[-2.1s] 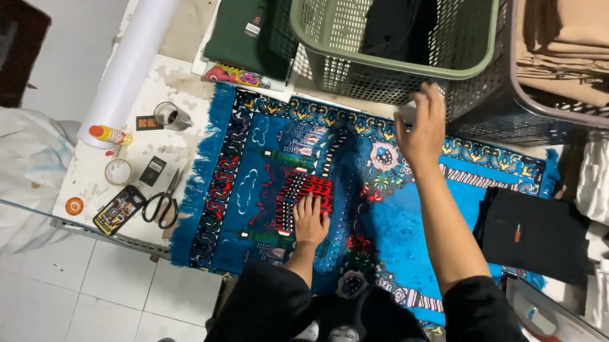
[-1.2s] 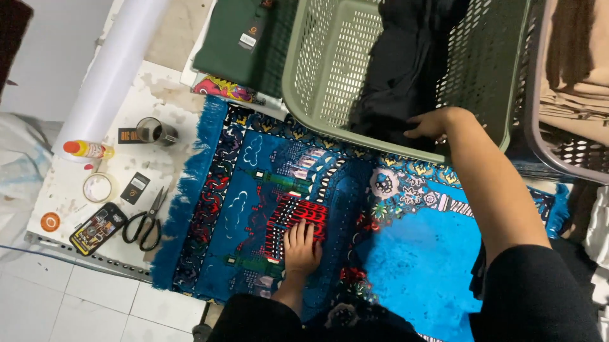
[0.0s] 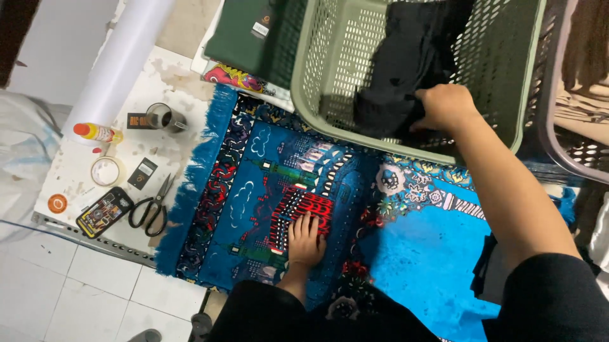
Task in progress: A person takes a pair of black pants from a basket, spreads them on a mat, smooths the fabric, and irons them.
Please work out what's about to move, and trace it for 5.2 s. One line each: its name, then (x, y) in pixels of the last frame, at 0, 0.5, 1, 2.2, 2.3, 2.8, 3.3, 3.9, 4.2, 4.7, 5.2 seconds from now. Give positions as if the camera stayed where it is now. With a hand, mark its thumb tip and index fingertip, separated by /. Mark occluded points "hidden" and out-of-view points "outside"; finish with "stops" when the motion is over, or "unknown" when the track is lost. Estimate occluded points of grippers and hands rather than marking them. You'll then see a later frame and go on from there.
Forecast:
black short pants: (407, 71) (426, 191) outside outside outside (331, 337) (310, 298) (306, 309) (303, 293) (298, 314) outside
green plastic basket: (414, 71) (417, 59) (417, 59) (417, 59) (417, 59) (417, 59) (417, 59) (431, 131) (401, 327) stops
left hand: (322, 235)/(317, 215) (322, 237)/(316, 218) (326, 213)/(323, 212) (242, 251)/(262, 235) (233, 257)/(254, 240) (254, 269)/(245, 263) (270, 263)/(254, 260) (268, 268)/(255, 272) (270, 260)/(255, 261) (258, 259)/(228, 260) (283, 249)/(290, 243)
right hand: (412, 128)/(421, 102) (480, 145)/(467, 129) (409, 268)/(389, 248) outside/(410, 335) outside/(405, 336) (391, 301)/(409, 283) (379, 255)/(408, 230) (434, 94)/(460, 86) (382, 180)/(390, 171) outside/(337, 317) (355, 309)/(369, 280)

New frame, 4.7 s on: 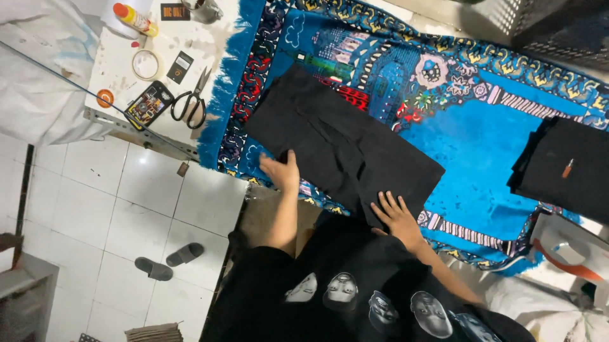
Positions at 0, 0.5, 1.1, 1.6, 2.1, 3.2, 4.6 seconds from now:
black short pants: (343, 147) (345, 146) (331, 159) (338, 155) (348, 155) (362, 168) (358, 125)
left hand: (292, 152)/(264, 152) (318, 135)/(325, 127) (266, 198)/(281, 188) (259, 164)/(261, 161) (316, 109)/(256, 97) (333, 194)/(335, 179) (271, 140)/(251, 124)
right hand: (369, 229)/(368, 203) (385, 200)/(401, 172) (403, 228)/(388, 218) (416, 207)/(405, 200) (433, 151)/(430, 143) (383, 140)/(384, 120) (437, 187)/(427, 171)

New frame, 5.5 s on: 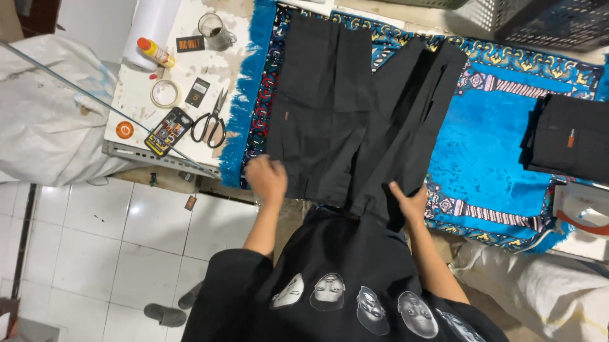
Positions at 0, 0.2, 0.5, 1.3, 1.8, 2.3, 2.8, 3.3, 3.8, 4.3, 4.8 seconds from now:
black short pants: (360, 123) (358, 125) (353, 129) (351, 137) (359, 130) (367, 125) (377, 112) (383, 106) (371, 123) (374, 126) (374, 128)
left hand: (275, 163)/(267, 158) (345, 176)/(321, 161) (290, 152)/(287, 152) (374, 102)/(366, 86) (375, 79)/(362, 86) (395, 74)/(381, 68) (411, 58)/(401, 59) (448, 163)/(443, 136) (433, 206)/(435, 172) (434, 198)/(432, 186) (444, 219)/(440, 218)
right hand: (389, 182)/(416, 176) (417, 177)/(418, 178) (416, 188)/(426, 193) (421, 152)/(429, 150) (451, 143)/(456, 150) (462, 125)/(460, 126) (467, 107)/(489, 102) (476, 87)/(500, 76) (467, 93)/(475, 76) (483, 128)/(481, 136) (448, 146)/(455, 148)

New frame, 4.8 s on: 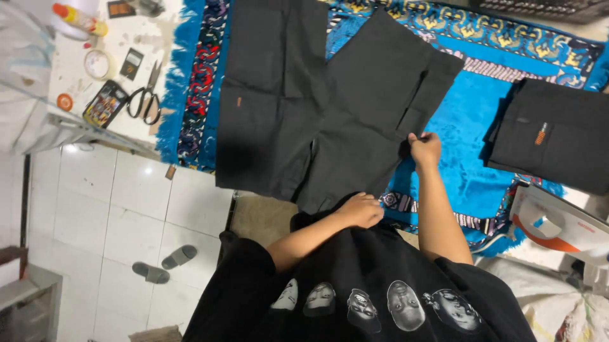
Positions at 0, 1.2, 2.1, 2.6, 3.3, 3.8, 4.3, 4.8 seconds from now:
black short pants: (325, 109) (320, 117) (313, 119) (317, 114) (319, 104) (323, 101) (323, 103) (319, 107)
left hand: (383, 216)/(380, 214) (290, 183)/(284, 185) (254, 156)/(253, 165) (262, 168)/(260, 177) (301, 116)/(308, 108) (323, 114)/(331, 104) (324, 118)/(336, 104) (332, 163)/(345, 137)
right hand: (411, 133)/(420, 135) (349, 183)/(358, 154) (350, 181)/(355, 155) (315, 140)/(318, 134) (314, 134)/(316, 129) (314, 134)/(314, 128) (301, 174)/(296, 171) (337, 176)/(354, 161)

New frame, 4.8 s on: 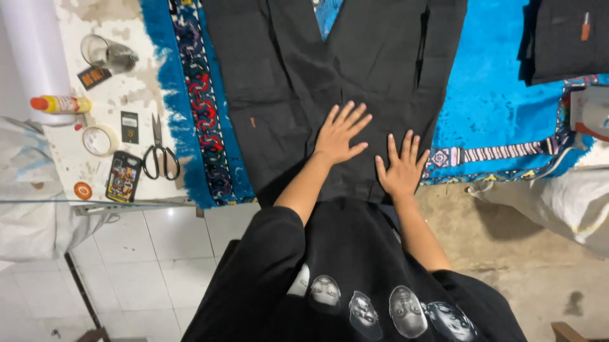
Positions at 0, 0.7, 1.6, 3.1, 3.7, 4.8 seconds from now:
black short pants: (333, 95) (332, 88) (336, 79) (342, 93) (331, 105) (334, 89)
left hand: (367, 146)/(371, 114) (391, 107)/(389, 79) (382, 5)/outside (302, 171)/(293, 171) (254, 137)/(252, 142) (205, 102)/(181, 114)
right hand: (377, 157)/(390, 135) (394, 104)/(414, 72) (413, 18)/outside (447, 30)/(452, 23) (441, 166)/(449, 168) (464, 30)/(474, 25)

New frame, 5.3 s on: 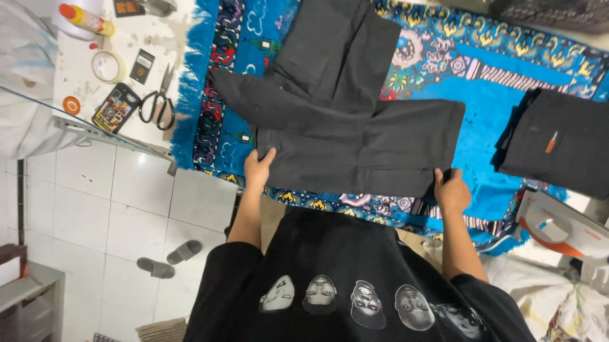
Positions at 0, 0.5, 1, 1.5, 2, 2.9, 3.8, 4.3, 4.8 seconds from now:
black short pants: (338, 114) (330, 121) (316, 108) (311, 85) (321, 100) (332, 95) (341, 95) (336, 94) (331, 98)
left hand: (277, 147)/(269, 150) (238, 163)/(239, 167) (218, 96)/(208, 91) (221, 90)/(196, 92) (288, 151)/(262, 138) (439, 94)/(435, 83) (384, 115)/(387, 92) (381, 136)/(375, 114) (382, 136)/(370, 110)
right hand: (436, 170)/(451, 174) (433, 75)/(456, 67) (356, 10)/outside (439, 41)/(455, 30) (435, 143)/(456, 145) (403, 167)/(423, 145) (403, 168)/(422, 146) (388, 136)/(400, 113) (405, 112)/(419, 85)

